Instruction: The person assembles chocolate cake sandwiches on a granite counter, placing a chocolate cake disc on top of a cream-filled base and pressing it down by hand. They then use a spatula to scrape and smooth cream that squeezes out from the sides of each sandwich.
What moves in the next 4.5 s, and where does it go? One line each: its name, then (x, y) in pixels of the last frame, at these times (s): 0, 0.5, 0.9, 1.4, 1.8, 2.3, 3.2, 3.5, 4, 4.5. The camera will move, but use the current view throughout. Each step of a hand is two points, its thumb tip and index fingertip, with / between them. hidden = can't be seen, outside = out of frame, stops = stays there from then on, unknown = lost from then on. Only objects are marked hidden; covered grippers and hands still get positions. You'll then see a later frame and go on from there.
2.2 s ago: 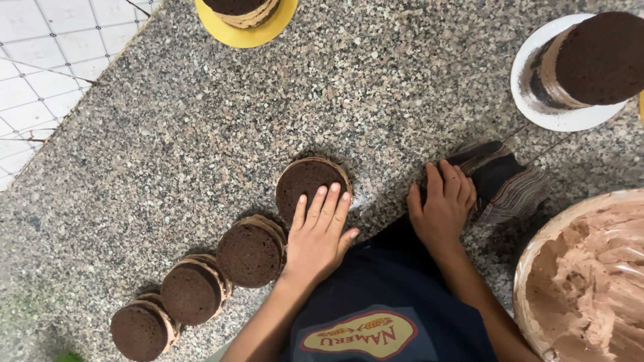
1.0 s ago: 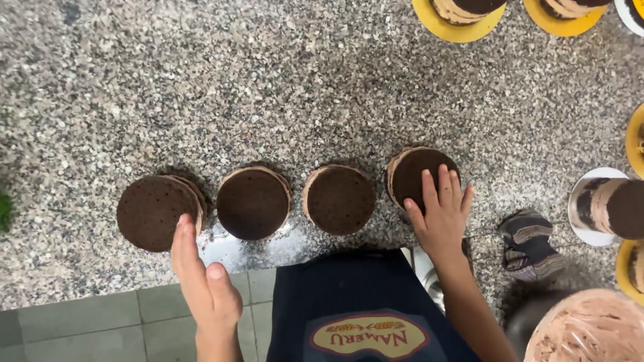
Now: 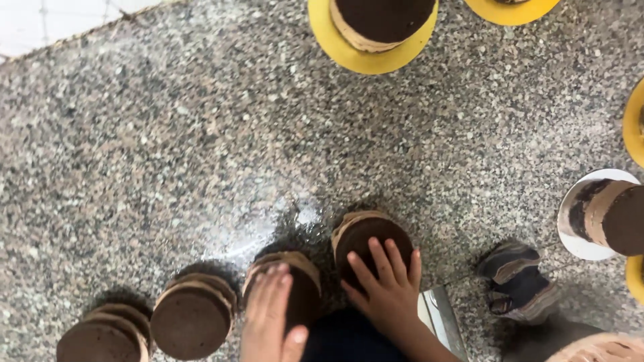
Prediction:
long metal spatula with black handle: hidden hidden hidden hidden hidden outside outside outside (460, 288) (371, 289)
left hand: (298, 326)/(280, 274) (378, 309)/(385, 263) (387, 303)/(399, 261) (391, 292)/(401, 250) (382, 277)/(396, 242) (376, 263)/(385, 225) (372, 347)/(381, 322) outside/(379, 341) (296, 354)/(299, 321) (195, 326)/(191, 313)
right hand: (346, 283)/(354, 254) (414, 271)/(422, 247) (415, 269)/(422, 244) (415, 266)/(426, 242) (418, 286)/(424, 267) (420, 335)/(417, 333) outside outside (463, 299)/(463, 285) (410, 302)/(421, 268)

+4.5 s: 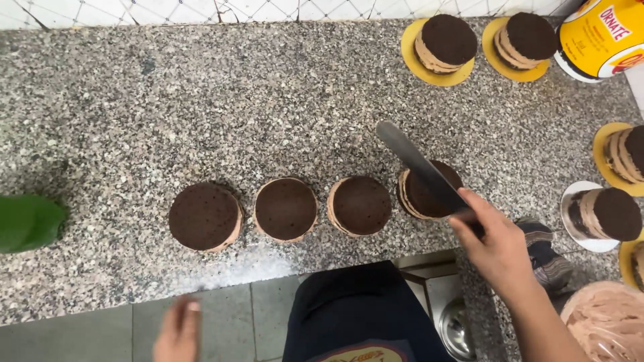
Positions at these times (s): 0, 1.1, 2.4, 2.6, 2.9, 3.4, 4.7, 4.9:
long metal spatula with black handle: (439, 185) (443, 181) (540, 139) (512, 133) (515, 137) (491, 140) (474, 152) (486, 152)
left hand: (195, 306)/(188, 297) (176, 277)/(156, 280) (178, 269)/(158, 279) (181, 273)/(158, 280) (182, 274)/(159, 280) stops
right hand: (452, 224)/(464, 190) (460, 220)/(459, 181) (480, 166)/(472, 157) (456, 166)/(461, 153) (456, 164)/(449, 153) (457, 181)/(465, 168) (459, 184)/(451, 175) (459, 183)/(457, 175)

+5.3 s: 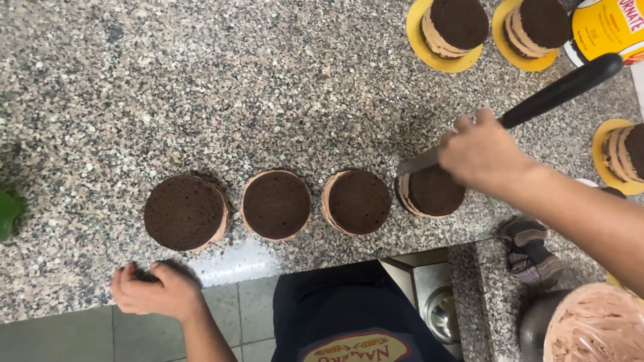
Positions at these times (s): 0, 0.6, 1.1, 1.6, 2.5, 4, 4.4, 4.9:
long metal spatula with black handle: (500, 121) (552, 124) (572, 173) (571, 214) (509, 198) (485, 146) (485, 159) (487, 167)
right hand: (462, 168)/(463, 159) (502, 153)/(494, 151) (521, 182)/(517, 179) (517, 209)/(521, 211) (505, 220)/(486, 182) (456, 183)/(455, 174) (459, 192)/(457, 182) (454, 194)/(456, 187)

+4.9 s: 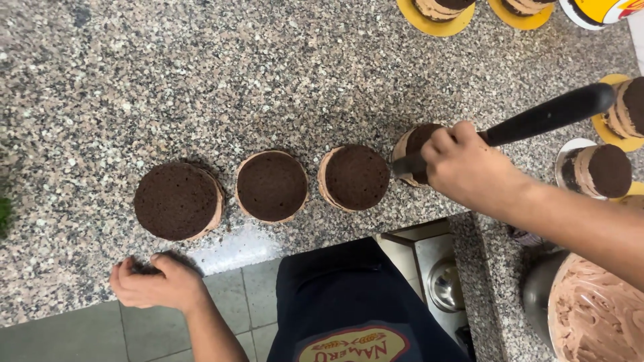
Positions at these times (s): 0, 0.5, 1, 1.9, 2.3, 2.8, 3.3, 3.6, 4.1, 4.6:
long metal spatula with black handle: (485, 138) (496, 85) (472, 106) (545, 72) (567, 106) (569, 145) (546, 183) (513, 200) (526, 69) (469, 58)
left hand: (157, 257)/(133, 264) (156, 257)/(131, 262) (156, 257)/(132, 263) (157, 261)/(136, 264) (155, 260)/(136, 261) (155, 257)/(133, 258) (153, 254)/(128, 255) (154, 253)/(129, 256) (184, 287)/(156, 294) (316, 354)/outside
right hand: (452, 169)/(454, 161) (456, 137)/(459, 127) (446, 150)/(448, 140) (491, 114)/(496, 114) (516, 136)/(511, 131) (525, 161)/(523, 158) (477, 194)/(493, 196) (513, 208)/(501, 199) (503, 88)/(478, 75) (450, 114)/(457, 103)

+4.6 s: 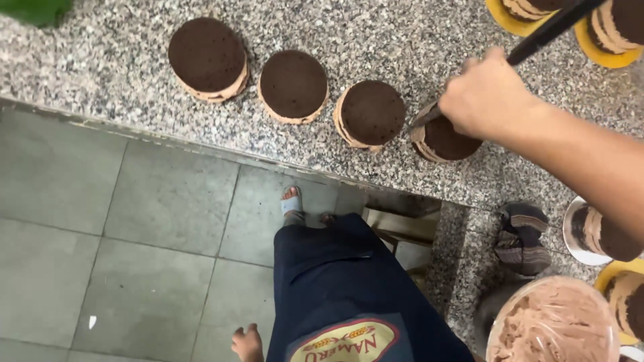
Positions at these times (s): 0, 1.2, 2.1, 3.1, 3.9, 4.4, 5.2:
long metal spatula with black handle: (503, 64) (492, 117) (499, 86) (599, 120) (557, 200) (553, 184) (528, 81)
left hand: (253, 318)/(237, 323) (250, 294)/(239, 299) (248, 283)/(239, 286) (230, 259)/(222, 261) (226, 248)/(214, 248) (231, 262)/(220, 263) (244, 281)/(234, 283)
right hand: (465, 115)/(476, 108) (469, 156)/(470, 151) (468, 134)/(469, 127) (542, 140)/(543, 141) (501, 203)/(498, 207) (555, 204)/(512, 173) (487, 131)/(493, 121)

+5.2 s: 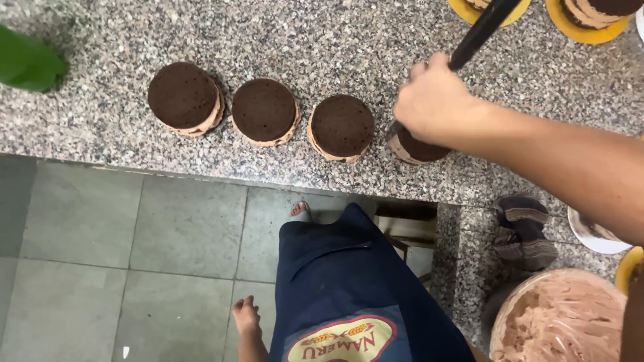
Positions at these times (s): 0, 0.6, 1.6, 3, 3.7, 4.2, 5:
long metal spatula with black handle: (448, 66) (489, 148) (334, 41) (315, 79) (339, 39) (399, 66) (399, 167)
left hand: (251, 295)/(244, 298) (249, 292)/(242, 295) (194, 268)/(190, 270) (201, 264)/(198, 267) (194, 255)/(190, 257) (196, 256)/(193, 257) (192, 245)/(189, 245)
right hand: (422, 120)/(427, 109) (451, 178)/(448, 169) (310, 95)/(317, 92) (294, 118)/(298, 108) (310, 97)/(320, 90) (365, 92)/(373, 95) (360, 174)/(369, 176)

